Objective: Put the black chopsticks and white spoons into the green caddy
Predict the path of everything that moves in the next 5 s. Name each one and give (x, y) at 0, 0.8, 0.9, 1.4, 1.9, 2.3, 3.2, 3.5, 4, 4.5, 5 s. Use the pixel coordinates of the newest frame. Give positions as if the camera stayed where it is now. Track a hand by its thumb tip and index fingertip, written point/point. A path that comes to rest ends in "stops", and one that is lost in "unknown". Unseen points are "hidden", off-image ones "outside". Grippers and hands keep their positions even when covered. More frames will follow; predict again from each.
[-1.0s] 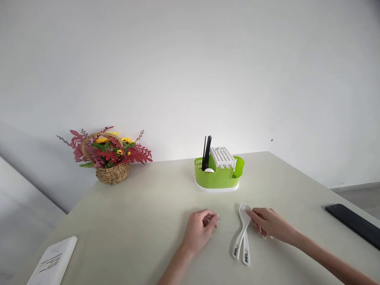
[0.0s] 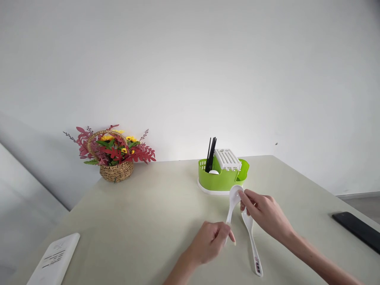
white plastic spoon: (232, 208) (245, 156) (240, 150) (205, 161) (203, 166) (204, 169) stops
white plastic spoon: (252, 240) (252, 240) (252, 240) (252, 240) (252, 240) (252, 240) (252, 240) (247, 240) (218, 144) (199, 161) (199, 166)
left hand: (229, 224)/(233, 247) (228, 222)/(228, 226) (228, 222)/(228, 229) (228, 224)/(231, 235) (228, 225)/(231, 236) (229, 227)/(232, 238) (228, 225)/(229, 236) (227, 224)/(228, 235) (228, 226)/(230, 237) (228, 229)/(232, 239) (228, 229)/(233, 241)
right hand: (237, 195)/(247, 211) (265, 148)/(263, 152) (258, 142)/(257, 145) (211, 156)/(213, 158) (210, 166)/(208, 170) (209, 169)/(207, 171) (245, 209)/(249, 210) (238, 211)/(247, 218) (229, 132)/(232, 137) (198, 157)/(204, 161) (195, 168)/(202, 167)

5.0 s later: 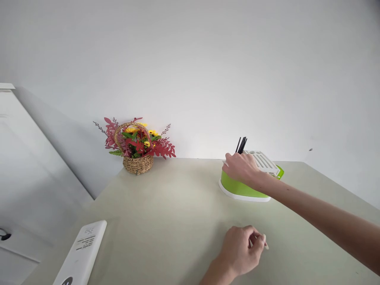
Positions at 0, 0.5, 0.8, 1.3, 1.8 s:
green utensil caddy: (248, 181) (248, 181) (250, 179) (274, 171) (293, 167)
left hand: (264, 238)/(269, 251) (264, 238)/(268, 250) (264, 235)/(265, 248) (265, 231)/(266, 246) (266, 230)/(266, 245)
right hand: (223, 165)/(230, 166) (245, 181)/(244, 155) (252, 181)/(254, 155) (280, 171)/(280, 150) (300, 165)/(300, 148)

